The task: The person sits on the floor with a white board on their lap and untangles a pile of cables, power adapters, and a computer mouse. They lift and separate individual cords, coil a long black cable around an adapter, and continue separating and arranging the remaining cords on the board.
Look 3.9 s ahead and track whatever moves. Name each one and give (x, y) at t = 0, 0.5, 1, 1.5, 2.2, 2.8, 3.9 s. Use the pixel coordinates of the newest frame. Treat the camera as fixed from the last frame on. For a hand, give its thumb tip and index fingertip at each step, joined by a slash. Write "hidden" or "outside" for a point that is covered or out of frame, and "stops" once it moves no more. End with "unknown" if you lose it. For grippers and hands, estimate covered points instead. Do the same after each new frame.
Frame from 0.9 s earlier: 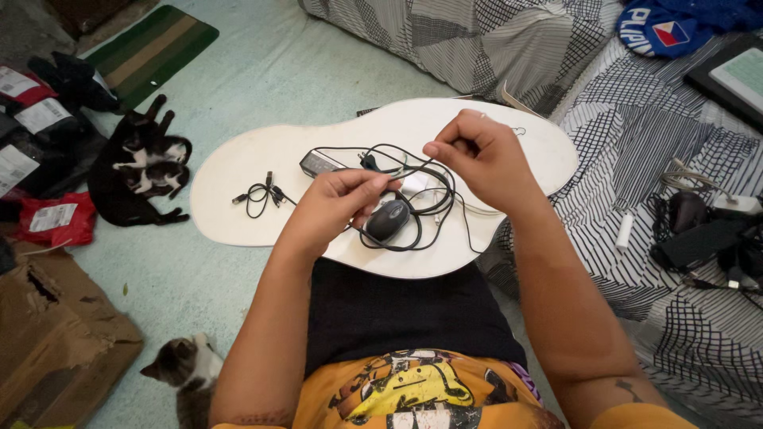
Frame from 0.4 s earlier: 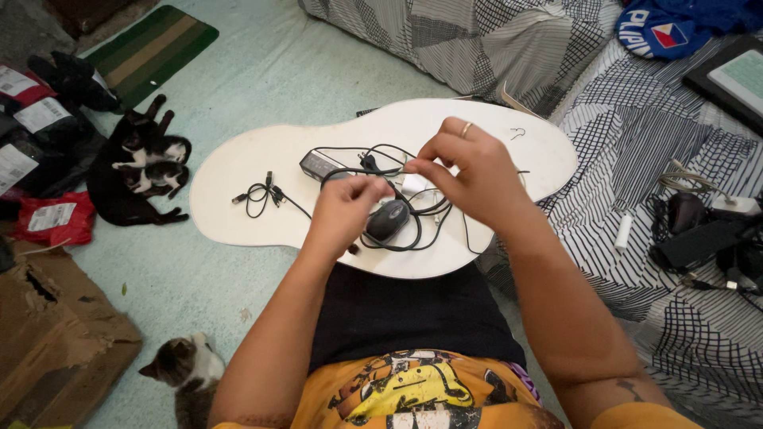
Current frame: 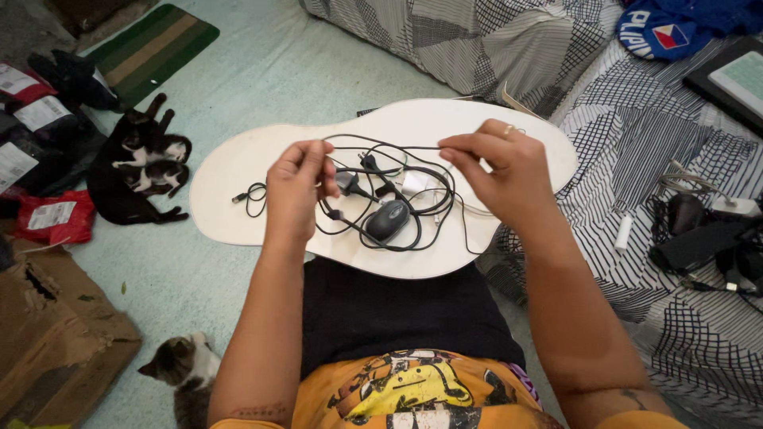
thin black cable: (387, 148) (386, 153) (393, 167) (397, 179) (411, 178) (404, 191) (399, 187)
left hand: (318, 143)/(331, 151) (314, 148)/(339, 146) (353, 179)/(369, 154) (399, 204)/(410, 189) (409, 214)/(412, 198) (412, 217)/(411, 204) (378, 202)/(376, 177)
right hand: (442, 155)/(445, 142) (429, 183)/(430, 173) (412, 203)/(410, 189) (416, 199)/(407, 188) (426, 192)/(415, 180) (419, 200)/(414, 192) (427, 197)/(416, 196)

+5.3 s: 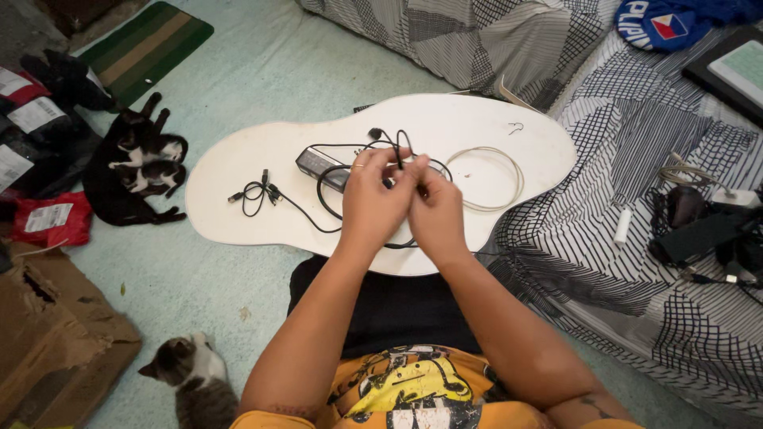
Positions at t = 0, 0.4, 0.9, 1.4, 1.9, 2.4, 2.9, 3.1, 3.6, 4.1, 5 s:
thin black cable: (399, 157) (369, 172) (384, 156) (404, 150) (398, 153) (391, 147) (385, 146) (380, 150) (374, 149) (391, 151) (313, 124)
left hand: (423, 164)/(408, 157) (355, 129)/(364, 128) (303, 129)/(320, 121) (364, 144)/(373, 133) (405, 153)/(394, 134) (406, 152)/(406, 141) (398, 153)/(405, 149) (395, 151)/(401, 155) (380, 146)/(399, 154) (400, 155)/(409, 158) (321, 132)/(338, 139)
right hand: (403, 175)/(395, 172) (410, 205)/(403, 195) (471, 175)/(457, 174) (459, 152)/(447, 153) (424, 160)/(413, 166) (409, 169)/(401, 178) (404, 176)/(395, 174) (401, 183)/(396, 178) (396, 187)/(398, 177) (396, 193)/(392, 188) (408, 200)/(401, 191)

